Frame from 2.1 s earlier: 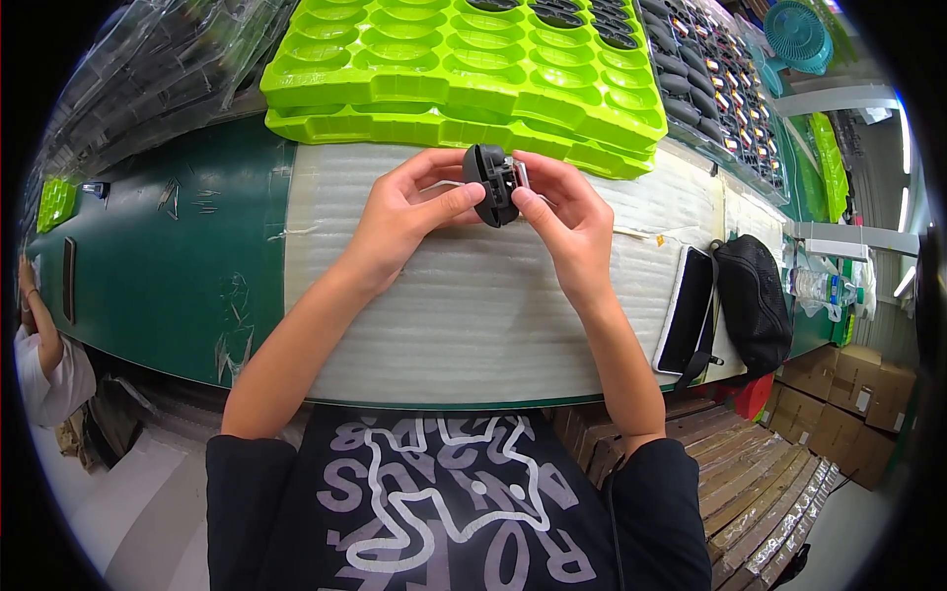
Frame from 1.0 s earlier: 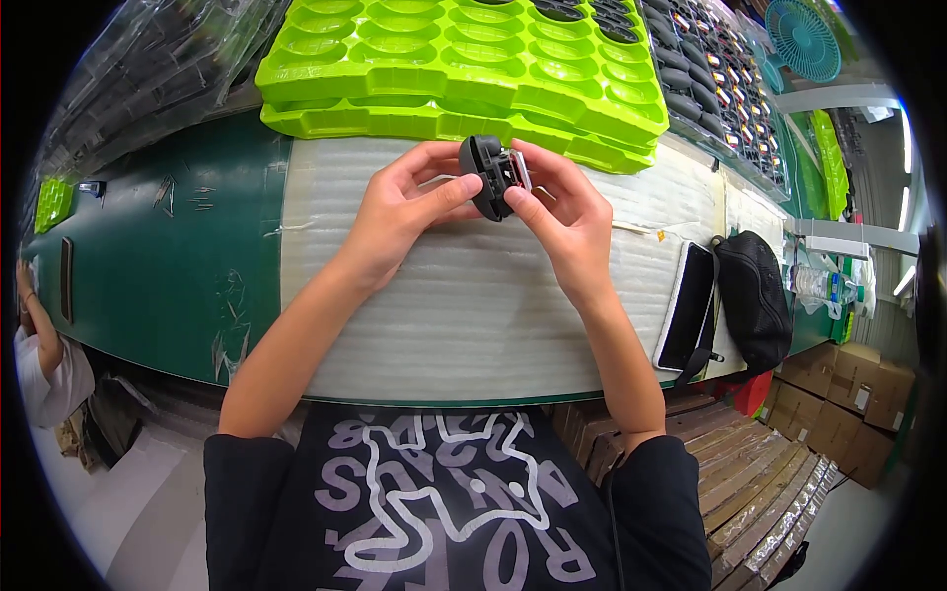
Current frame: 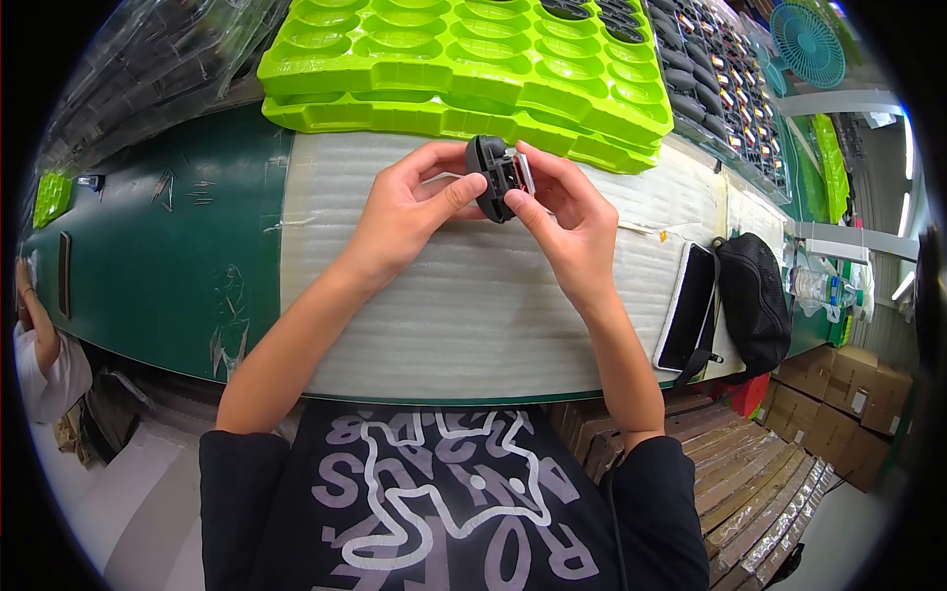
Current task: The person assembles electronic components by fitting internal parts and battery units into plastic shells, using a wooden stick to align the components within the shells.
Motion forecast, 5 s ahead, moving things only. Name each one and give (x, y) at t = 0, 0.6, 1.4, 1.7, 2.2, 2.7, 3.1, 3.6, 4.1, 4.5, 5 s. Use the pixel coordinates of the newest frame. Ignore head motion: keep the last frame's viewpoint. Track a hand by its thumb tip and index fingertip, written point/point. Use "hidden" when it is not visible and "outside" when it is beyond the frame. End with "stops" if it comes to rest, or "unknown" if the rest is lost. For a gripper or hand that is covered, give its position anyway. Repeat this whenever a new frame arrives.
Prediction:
black earbud case assembly with lid and battery: (496, 177) (495, 178) (496, 181) (496, 179) (491, 181) (477, 168) (431, 205) (436, 216) (442, 227) (446, 235) (438, 253)
small metal hinge pin: hidden hidden hidden hidden hidden hidden hidden hidden hidden (342, 155) (462, 240)
left hand: (482, 178)/(483, 155) (480, 177)/(480, 152) (482, 184)/(487, 153) (483, 184)/(487, 148) (482, 183)/(480, 153) (498, 195)/(496, 164) (453, 228)/(450, 212) (472, 234)/(467, 186) (471, 239)/(470, 203) (447, 268)/(458, 221) (430, 278)/(447, 235)
right hand: (506, 198)/(518, 150) (506, 198)/(516, 148) (509, 196)/(518, 149) (513, 195)/(520, 147) (500, 202)/(512, 152) (487, 209)/(500, 160) (410, 186)/(395, 140) (231, 178)/(226, 161) (236, 172)/(234, 160) (360, 160)/(353, 148) (492, 248)/(481, 236)

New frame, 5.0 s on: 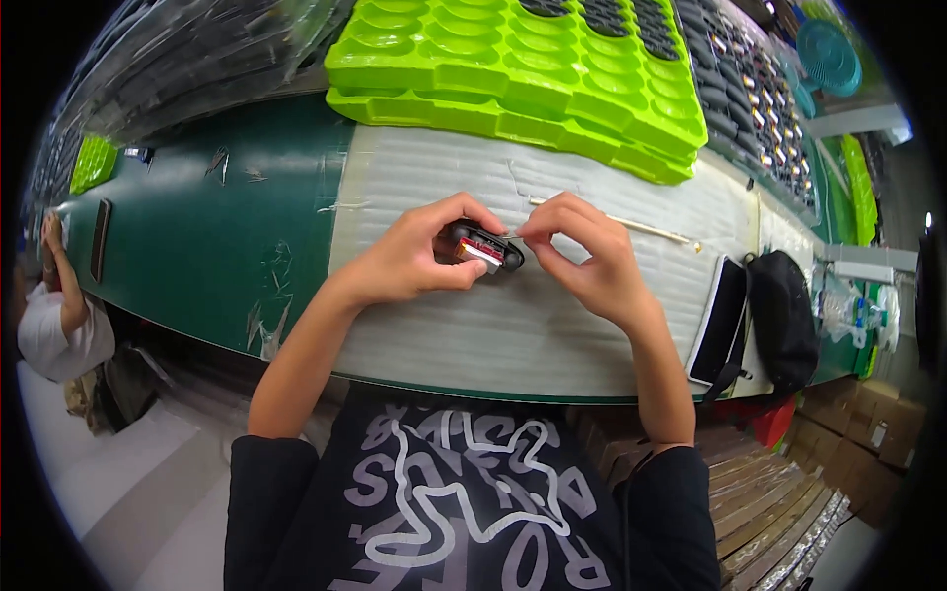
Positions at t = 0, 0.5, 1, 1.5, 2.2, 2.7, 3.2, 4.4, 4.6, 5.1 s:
black earbud case assembly with lid and battery: (485, 247) (477, 252) (479, 247) (477, 250) (459, 224) (453, 212) (455, 212) (472, 238) (470, 230) (471, 230)
wooden stick: (624, 223) (624, 223) (624, 223) (624, 223) (610, 219) (591, 217) (589, 223) (577, 239) stops
left hand: (477, 270)/(495, 231) (470, 267)/(486, 233) (471, 262)/(486, 229) (470, 263)/(488, 231) (455, 241)/(463, 208) (452, 228)/(455, 196) (453, 231)/(457, 196) (466, 269)/(479, 232) (472, 263)/(487, 209) (469, 266)/(489, 209)
right hand: (538, 245)/(529, 232) (531, 251)/(533, 233) (532, 241)/(542, 229) (523, 258)/(511, 243) (559, 212)/(566, 202) (541, 210)/(547, 208) (535, 212)/(539, 208) (526, 234)/(532, 240) stops

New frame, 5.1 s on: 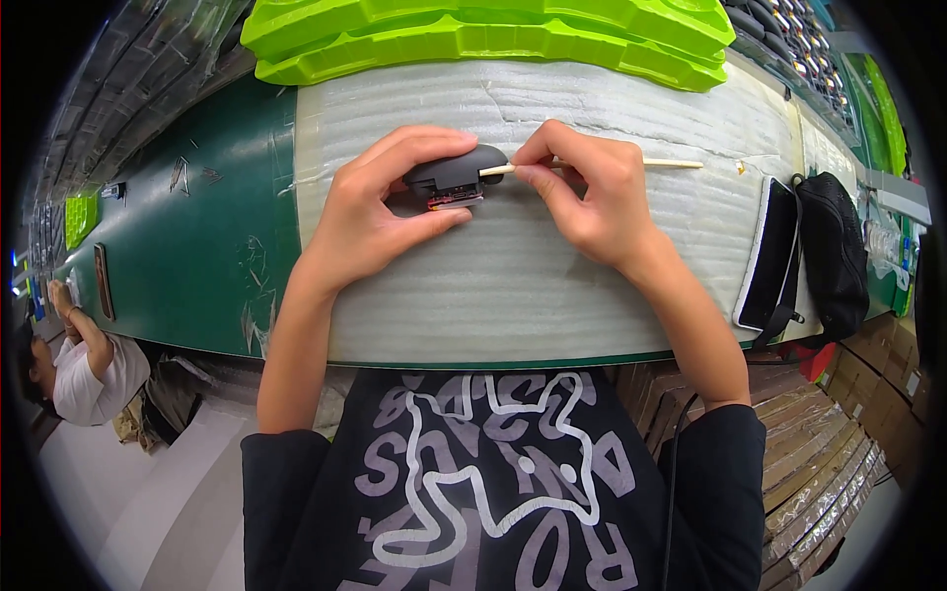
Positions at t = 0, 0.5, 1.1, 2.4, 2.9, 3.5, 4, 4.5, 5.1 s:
black earbud case assembly with lid and battery: (454, 174) (462, 184) (455, 175) (455, 181) (457, 187) (453, 167) (444, 179) (477, 254) (484, 267)
wooden stick: (592, 164) (596, 173) (595, 167) (593, 170) (593, 162) (628, 141) (616, 133) (581, 214) (591, 246)
left hand: (461, 217)/(472, 145) (462, 216)/(480, 148) (465, 212)/(472, 147) (463, 213)/(478, 152) (461, 213)/(489, 151) (465, 203)/(470, 136) (475, 211)/(455, 135) (491, 304)/(493, 220) (504, 343)/(495, 236)
right hand: (526, 168)/(536, 169) (536, 173)/(541, 181) (534, 170)/(546, 172) (533, 175)/(540, 178) (536, 169)/(539, 172) (553, 127)/(559, 123) (556, 117)/(553, 105) (576, 214)/(562, 192) (578, 260)/(543, 227)

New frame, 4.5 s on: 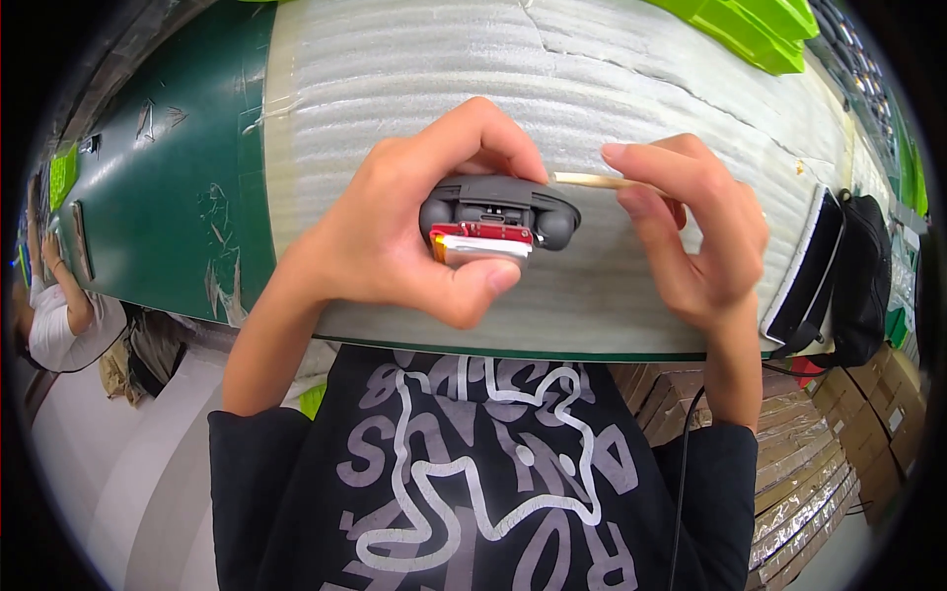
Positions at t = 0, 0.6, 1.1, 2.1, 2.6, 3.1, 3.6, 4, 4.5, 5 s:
black earbud case assembly with lid and battery: (496, 219) (503, 238) (505, 239) (518, 251) (510, 248) (511, 249) (505, 208) (504, 164) (710, 33) hidden
wooden stick: (636, 185) (640, 228) (645, 232) (652, 242) (654, 239) (659, 240) (720, 161) (745, 122) (751, 127) (751, 127)
left hand: (510, 293)/(519, 175) (523, 350)/(521, 197) (528, 350)/(518, 196) (526, 302)/(532, 198) (514, 307)/(530, 199) (514, 310)/(534, 198) (511, 270)/(518, 165) (527, 217)/(516, 120) (508, 191)/(510, 73) (501, 212)/(522, 127)
right hand: (628, 184)/(621, 153) (623, 242)/(590, 196) (631, 245)/(597, 201) (620, 258)/(596, 224) (631, 265)/(604, 220) (634, 264)/(603, 222) (666, 147)/(662, 107) (658, 133)/(676, 75) (720, 85)/(742, 5) unknown

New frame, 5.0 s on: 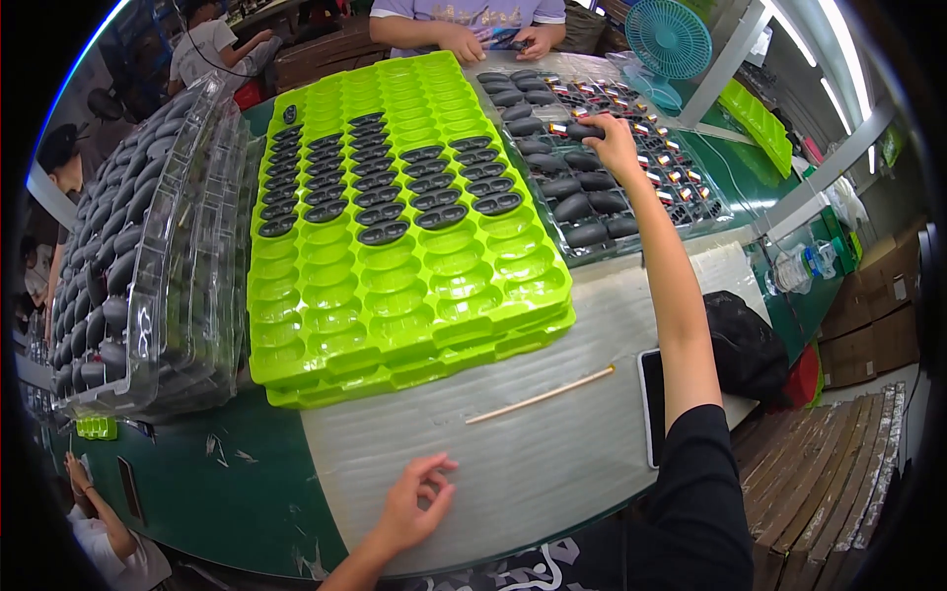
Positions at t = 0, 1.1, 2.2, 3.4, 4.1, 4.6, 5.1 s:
black inner housing with battery: hidden (564, 118) (406, 448) (431, 426) (465, 407) (460, 391) (451, 436)
black oval plastic lid: (441, 216) (441, 216) (437, 218) (421, 403) (397, 420) (396, 418) (430, 450)
left hand: (450, 493)/(441, 454) (456, 497)/(457, 462) (409, 454)/(400, 429) (378, 397)/(418, 370) (355, 401)/(401, 390) (354, 403)/(393, 376) (422, 418)/(428, 397)
right hand: (586, 144)/(582, 123) (570, 121)/(574, 117) (445, 225)/(427, 215) (459, 429)/(465, 400) (479, 408)/(459, 391) (471, 405)/(464, 371) (470, 445)/(453, 412)

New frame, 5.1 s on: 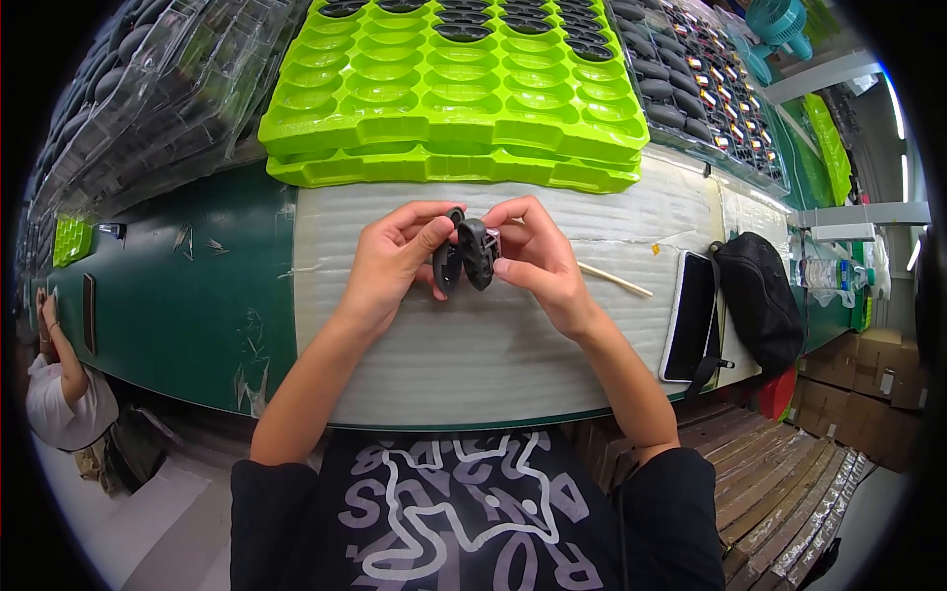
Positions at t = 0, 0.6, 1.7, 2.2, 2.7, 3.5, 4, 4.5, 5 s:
black inner housing with battery: (478, 251) (505, 211) (479, 230) (433, 233) (444, 253) (459, 278) (445, 281) (443, 284) hidden
black oval plastic lid: (447, 260) (457, 219) (464, 224) (477, 205) hidden hidden (453, 263) (445, 271) hidden
small metal hinge pin: hidden hidden hidden hidden hidden (366, 211) (468, 260) (462, 264) (468, 276)
left hand: (449, 221)/(457, 207) (461, 229)/(448, 186) (469, 238)/(452, 204) (455, 243)/(443, 206) (488, 273)/(481, 247) (474, 310)/(470, 258) (449, 311)/(456, 259) (446, 313)/(457, 259) unknown
right hand: (498, 266)/(488, 222) (514, 232)/(517, 185) (482, 258)/(483, 207) (450, 252)/(437, 207) (215, 208)/(214, 195) (382, 220)/(369, 206) (494, 266)/(475, 259) (493, 273)/(474, 260) (485, 285)/(474, 272)

